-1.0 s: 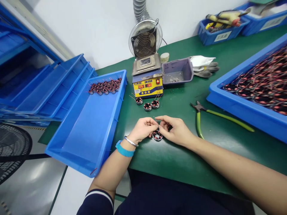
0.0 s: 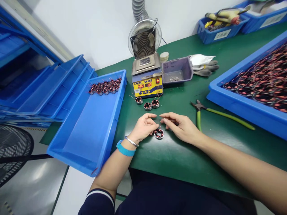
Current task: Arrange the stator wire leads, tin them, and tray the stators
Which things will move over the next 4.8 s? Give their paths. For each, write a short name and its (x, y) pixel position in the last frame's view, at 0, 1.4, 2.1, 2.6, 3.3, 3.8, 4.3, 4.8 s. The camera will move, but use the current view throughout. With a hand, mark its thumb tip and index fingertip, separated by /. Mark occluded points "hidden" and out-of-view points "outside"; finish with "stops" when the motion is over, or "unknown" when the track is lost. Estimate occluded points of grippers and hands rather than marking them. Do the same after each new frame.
round copper-wound stator with wire leads: (159, 134) (158, 133) (158, 134) (158, 135) (158, 135) (158, 136) (157, 139) (156, 139)
left hand: (161, 125)/(157, 118) (160, 122)/(158, 123) (163, 122)/(159, 124) (163, 121)/(158, 123) (162, 122)/(159, 124) (162, 124)/(159, 125) (163, 128)/(160, 129) (162, 128)/(159, 130)
right hand: (163, 119)/(159, 117) (164, 118)/(162, 115) (163, 120)/(162, 124) (165, 122)/(159, 122) (164, 123)/(159, 123) (165, 123)/(161, 125) (162, 125)/(165, 132) (164, 128)/(163, 131)

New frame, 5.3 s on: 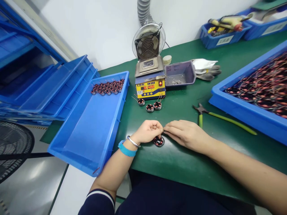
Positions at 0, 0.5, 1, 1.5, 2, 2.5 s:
round copper-wound stator with wire leads: (159, 141) (159, 142) (159, 142) (159, 142) (163, 134) (163, 134)
left hand: (166, 130)/(162, 132) (167, 132)/(162, 132) (167, 131)/(162, 132) (166, 132)/(162, 132) (156, 115)/(151, 118) (162, 124)/(157, 124)
right hand: (167, 131)/(164, 132) (163, 127)/(167, 136) (165, 131)/(166, 135) (168, 130)/(168, 133) (160, 137)/(161, 134) (160, 139)/(160, 132)

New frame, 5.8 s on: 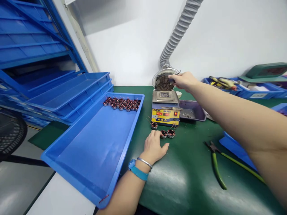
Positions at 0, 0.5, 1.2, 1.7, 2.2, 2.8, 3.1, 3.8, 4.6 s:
round copper-wound stator with wire leads: (174, 78) (181, 99) (190, 132) (195, 133) (259, 163) hidden hidden hidden hidden
round copper-wound stator with wire leads: (163, 134) (163, 134) (163, 134) (164, 137) (164, 147) (168, 156) (168, 156) (173, 163) (173, 165)
left hand: (166, 143)/(163, 136) (170, 147)/(166, 134) (171, 149)/(167, 134) (170, 148)/(166, 138) (171, 149)/(166, 144) (188, 165)/(168, 149) (184, 161)/(169, 149) (181, 155)/(175, 155) (177, 155)/(174, 153)
right hand: (167, 76)/(172, 82) (178, 96)/(176, 96) (190, 138)/(183, 123) (199, 135)/(186, 126) (271, 171)/(244, 149) unknown

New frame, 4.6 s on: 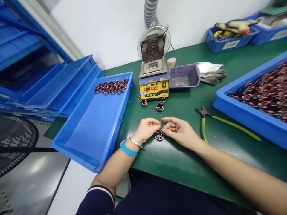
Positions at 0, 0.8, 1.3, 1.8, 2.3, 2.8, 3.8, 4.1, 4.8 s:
round copper-wound stator with wire leads: (159, 135) (160, 135) (161, 136) (161, 137) (160, 139) (161, 140) stops
left hand: (162, 126)/(160, 124) (163, 124)/(159, 125) (165, 126)/(161, 126) (166, 128)/(162, 128) (165, 129)/(162, 127) (167, 130)/(162, 127) (168, 128)/(164, 128) (168, 129)/(164, 128) (166, 129)/(165, 130)
right hand: (161, 129)/(161, 121) (164, 128)/(160, 120) (164, 128)/(159, 121) (166, 125)/(164, 127) (167, 127)/(165, 128) (167, 129)/(164, 130) (169, 128)/(167, 129) (167, 127)/(168, 128) (166, 128)/(166, 126)

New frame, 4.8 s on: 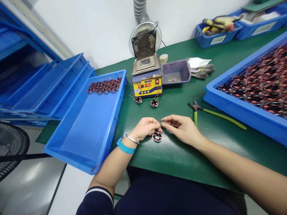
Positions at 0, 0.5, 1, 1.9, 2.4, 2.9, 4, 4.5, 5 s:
left hand: (161, 124)/(159, 126) (163, 124)/(159, 126) (163, 123)/(159, 126) (163, 123)/(159, 126) (162, 124)/(159, 126) (163, 125)/(160, 127) (163, 128)/(160, 129) (163, 129)/(160, 130) (164, 131)/(161, 131)
right hand: (160, 124)/(160, 122) (164, 124)/(159, 124) (164, 125)/(159, 123) (164, 127)/(164, 131) (165, 125)/(160, 126) (164, 126)/(161, 127) (167, 129)/(163, 130) (163, 130)/(161, 131) (161, 128)/(165, 135)

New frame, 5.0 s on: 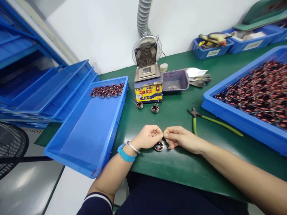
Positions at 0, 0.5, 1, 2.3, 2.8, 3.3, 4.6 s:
round copper-wound stator with wire leads: (158, 146) (158, 145) (157, 145) (159, 145) (165, 99) (149, 52) (157, 53)
left hand: (165, 136)/(161, 136) (162, 134)/(160, 135) (161, 135)/(160, 135) (147, 113)/(144, 121) (149, 115)/(145, 114) (145, 115)/(136, 104) (146, 117)/(142, 110)
right hand: (162, 133)/(166, 140) (164, 133)/(164, 137) (165, 134)/(162, 135) (157, 149)/(159, 142) (160, 104)/(164, 98) (143, 54)/(149, 58) (154, 47)/(151, 55)

